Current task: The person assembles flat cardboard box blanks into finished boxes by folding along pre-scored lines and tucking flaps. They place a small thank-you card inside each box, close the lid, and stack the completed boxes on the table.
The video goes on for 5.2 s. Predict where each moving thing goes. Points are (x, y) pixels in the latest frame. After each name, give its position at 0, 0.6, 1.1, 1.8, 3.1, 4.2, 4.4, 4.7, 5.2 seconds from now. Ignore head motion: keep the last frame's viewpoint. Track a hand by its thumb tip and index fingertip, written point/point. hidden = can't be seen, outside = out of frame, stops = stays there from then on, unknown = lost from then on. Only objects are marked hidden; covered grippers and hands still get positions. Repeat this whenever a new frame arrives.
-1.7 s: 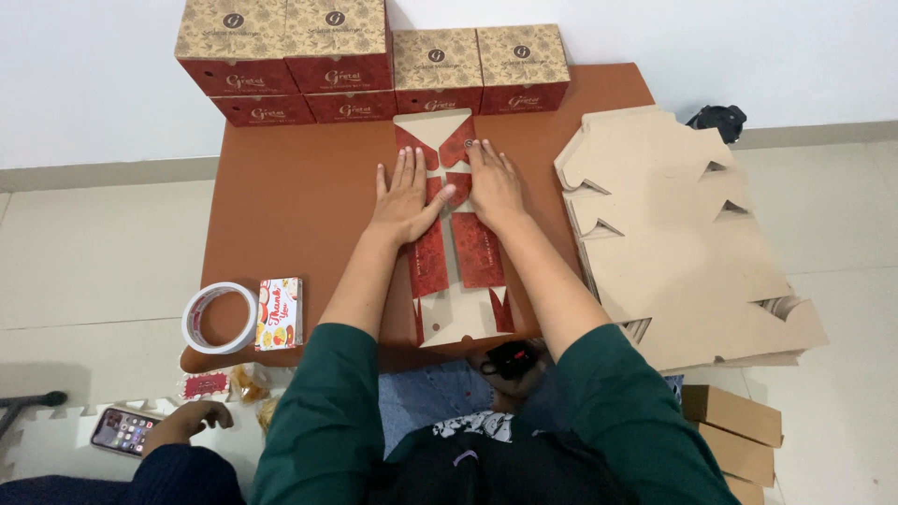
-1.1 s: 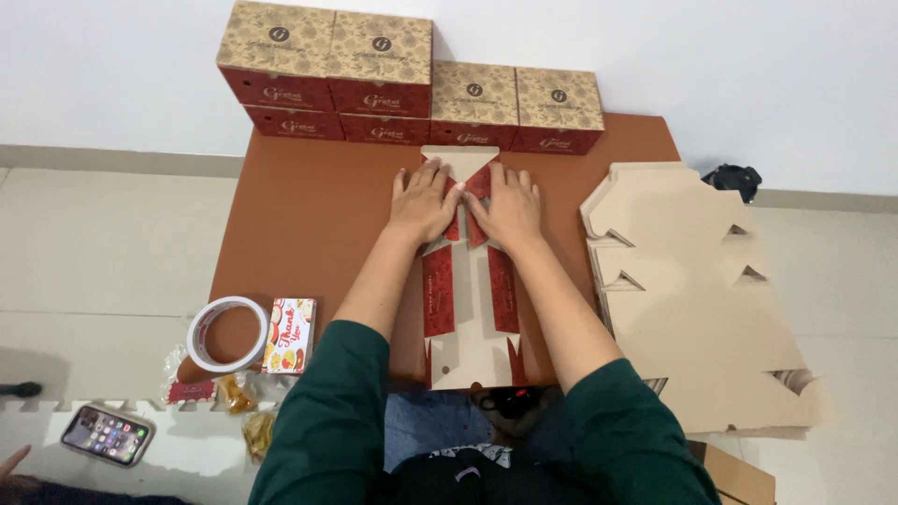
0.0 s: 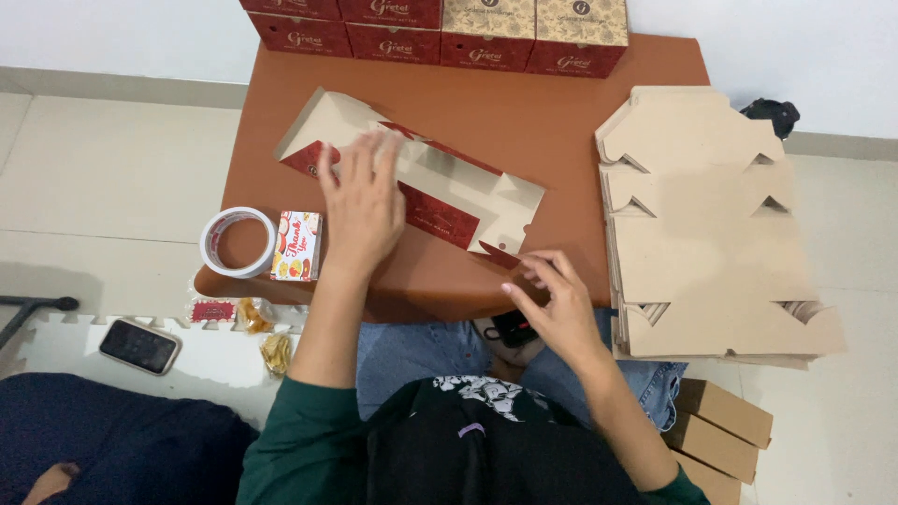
red and tan cardboard box: (418, 178) (409, 175) (397, 171) (461, 177) (449, 179) (448, 174) (447, 173) (449, 169) (430, 186)
left hand: (390, 186)/(397, 135) (435, 218)/(443, 208) (430, 216)/(433, 224) (428, 241)/(441, 257) (414, 258)/(414, 253) (420, 244)/(423, 239) (422, 246)/(425, 241) (425, 248)/(428, 243) (477, 280)/(477, 250)
right hand: (505, 286)/(518, 261) (480, 243)/(479, 237) (462, 236)/(455, 238) (571, 230)/(552, 230) (456, 231)/(447, 229) (494, 203)/(492, 200) (481, 207)/(477, 209) (474, 216)/(467, 221) (495, 218)/(478, 215)

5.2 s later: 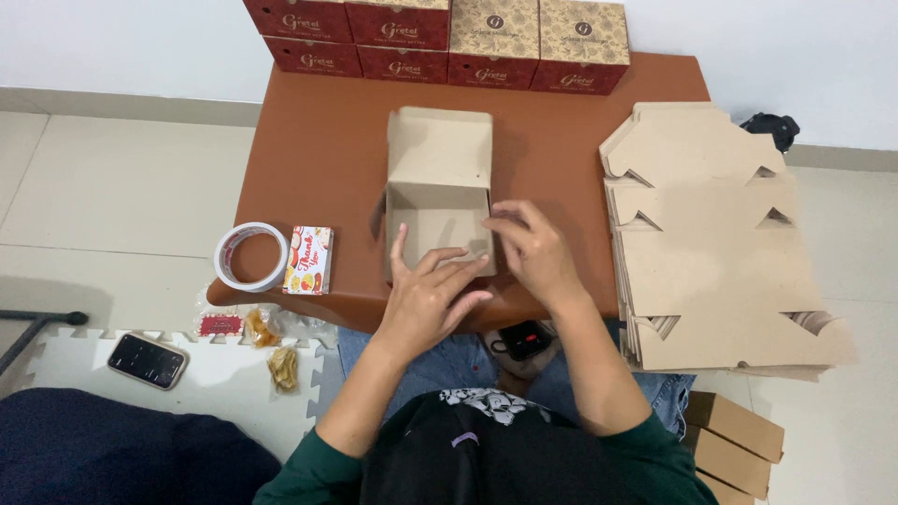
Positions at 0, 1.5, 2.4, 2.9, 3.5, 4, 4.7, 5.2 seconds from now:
red and tan cardboard box: (439, 199) (451, 204) (491, 198) stops
thank-you card: (307, 260) (307, 260) (307, 260) (307, 260) (303, 258) (302, 256) (328, 252) (499, 226)
left hand: (488, 291)/(488, 262) (445, 260)/(452, 263) (473, 281)/(470, 236) (457, 273)/(460, 260) (313, 290)/(281, 282) (313, 289)/(278, 279) (297, 262)/(289, 253) (460, 232)/(452, 204)
right hand: (505, 230)/(488, 228) (480, 279)/(465, 268) (544, 270)/(526, 262) (529, 271)/(515, 266) (317, 255)/(319, 218) (312, 258)/(312, 224) (359, 241)/(362, 227) (532, 242)/(537, 227)

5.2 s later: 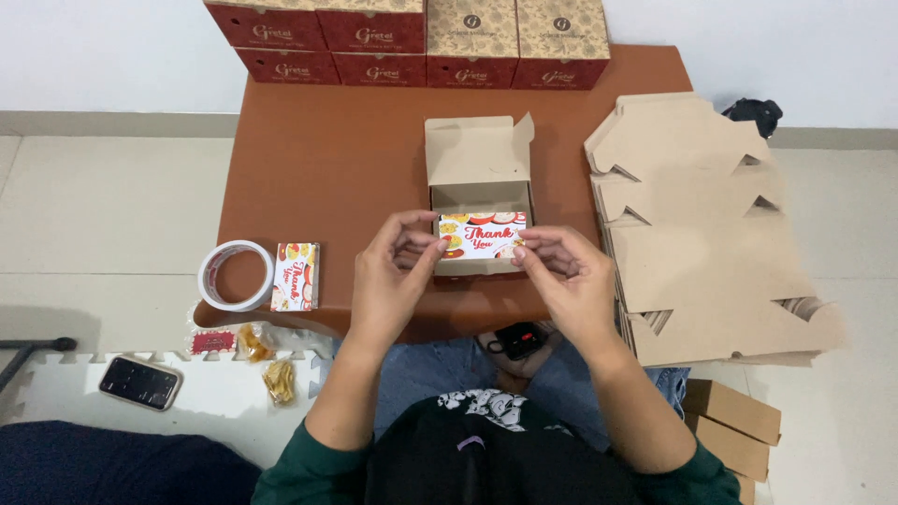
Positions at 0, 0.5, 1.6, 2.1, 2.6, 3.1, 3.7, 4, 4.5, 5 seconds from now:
red and tan cardboard box: (480, 196) (480, 196) (480, 196) (481, 196) (483, 194) (489, 232) stops
left hand: (444, 244)/(434, 215) (456, 221)/(461, 224) (388, 117)/(387, 129) (428, 107)/(422, 134) (435, 138)/(419, 119) (445, 248)/(433, 212) (430, 272)/(435, 229) (434, 269)/(444, 229) (446, 283)/(448, 260) (444, 279)/(447, 270)
right hand: (517, 250)/(521, 234) (504, 231)/(498, 228) (562, 122)/(553, 129) (522, 99)/(525, 115) (536, 124)/(549, 103) (534, 227)/(562, 188) (554, 252)/(549, 220) (550, 255)/(554, 223) (546, 266)/(539, 250) (546, 264)/(538, 261)

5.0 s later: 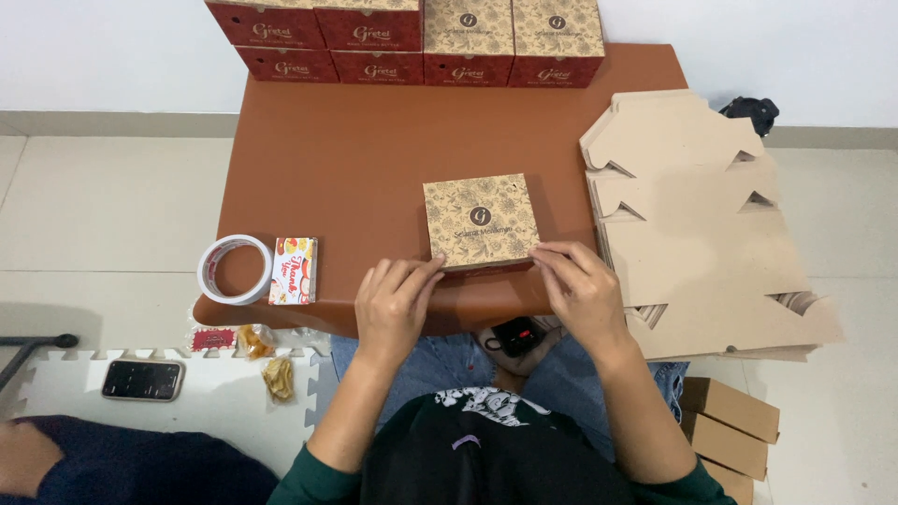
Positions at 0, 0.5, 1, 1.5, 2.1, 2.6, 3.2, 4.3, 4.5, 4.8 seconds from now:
red and tan cardboard box: (481, 224) (480, 225) (496, 145) (485, 25) outside outside (475, 12) stops
left hand: (437, 274)/(440, 264) (438, 278)/(438, 252) (445, 188)/(444, 161) (442, 59)/(439, 31) (432, 28)/(430, 15) (443, 22)/(450, 16) (448, 58)/(455, 27) (478, 273)/(475, 244) (587, 311)/(592, 289) (663, 372)/(680, 318)
right hand: (539, 259)/(530, 256) (536, 265)/(527, 251) (554, 188)/(544, 177) (537, 56)/(532, 42) (531, 33)/(518, 10) (523, 28)/(517, 11) (523, 67)/(536, 16) (516, 302)/(525, 255) (653, 319)/(659, 277) (764, 361)/(757, 333)

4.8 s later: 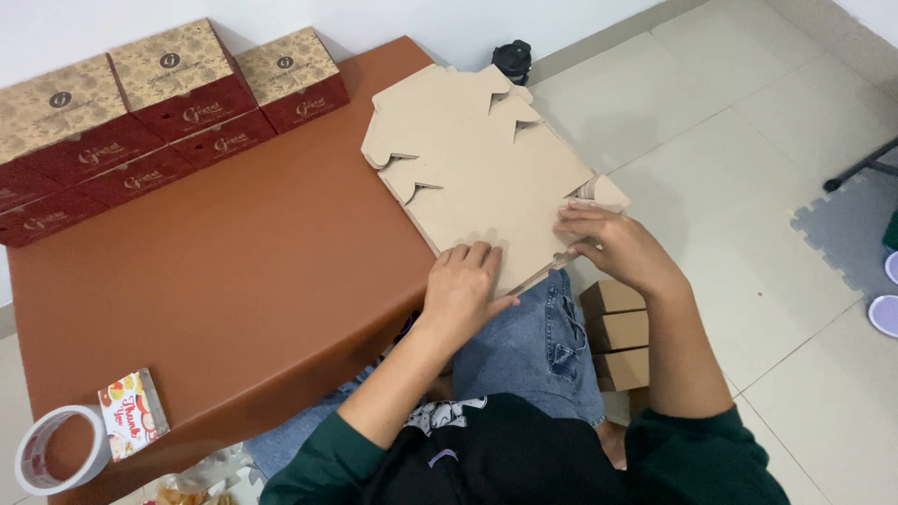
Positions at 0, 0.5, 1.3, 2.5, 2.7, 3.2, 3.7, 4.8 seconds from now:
flat cardboard box blank: (484, 175) (480, 168) (428, 193) (283, 243) (279, 241) (276, 242) (275, 239) (302, 280)
left hand: (510, 305)/(498, 253) (499, 271)/(492, 266) (414, 299)/(428, 275) (250, 341)/(227, 339) (247, 346)/(186, 318) (204, 341)/(199, 315) (247, 335)/(221, 315) (224, 376)/(229, 369)
right hand: (573, 252)/(557, 232) (574, 225)/(560, 225) (515, 260)/(494, 256) (346, 271)/(336, 259) (345, 274)/(332, 253) (270, 368)/(268, 304) (279, 362)/(270, 305) (386, 310)/(374, 298)

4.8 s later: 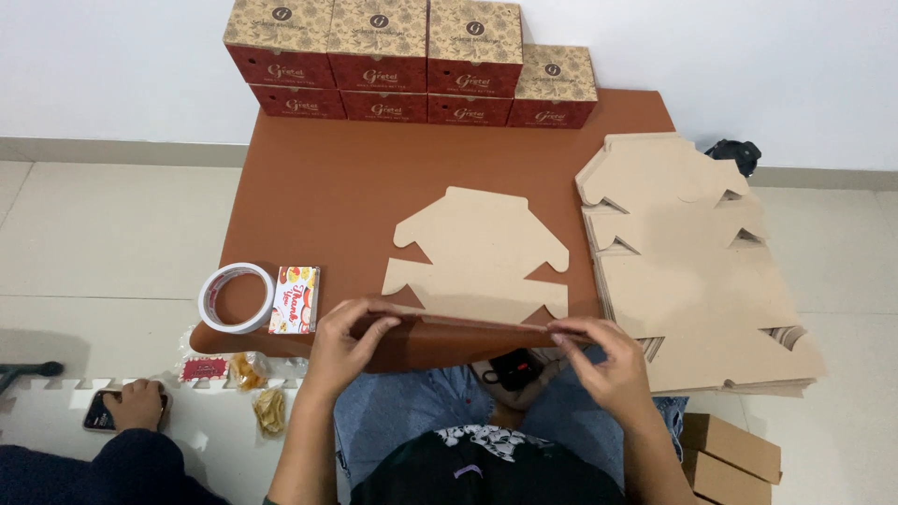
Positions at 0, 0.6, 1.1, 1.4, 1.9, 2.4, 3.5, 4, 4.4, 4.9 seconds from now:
flat cardboard box blank: (477, 267) (470, 265) (477, 264) (475, 261) (465, 262) (457, 263) (429, 266) (439, 262) stops
left hand: (395, 318)/(401, 315) (405, 295)/(380, 256) (380, 313)/(375, 266) (423, 326)/(401, 281) (433, 258)/(424, 239) (485, 273)/(435, 222) (393, 264)/(367, 234) (421, 273)/(393, 224) (426, 274)/(418, 243) (425, 275)/(416, 244)
right hand: (558, 342)/(552, 326) (529, 294)/(533, 262) (392, 294)/(395, 249) (428, 291)/(433, 249) (490, 319)/(512, 284) (512, 279)/(536, 268) (455, 270)/(453, 242) (428, 306)/(429, 266) (454, 280)/(473, 241) (446, 227)/(472, 189)

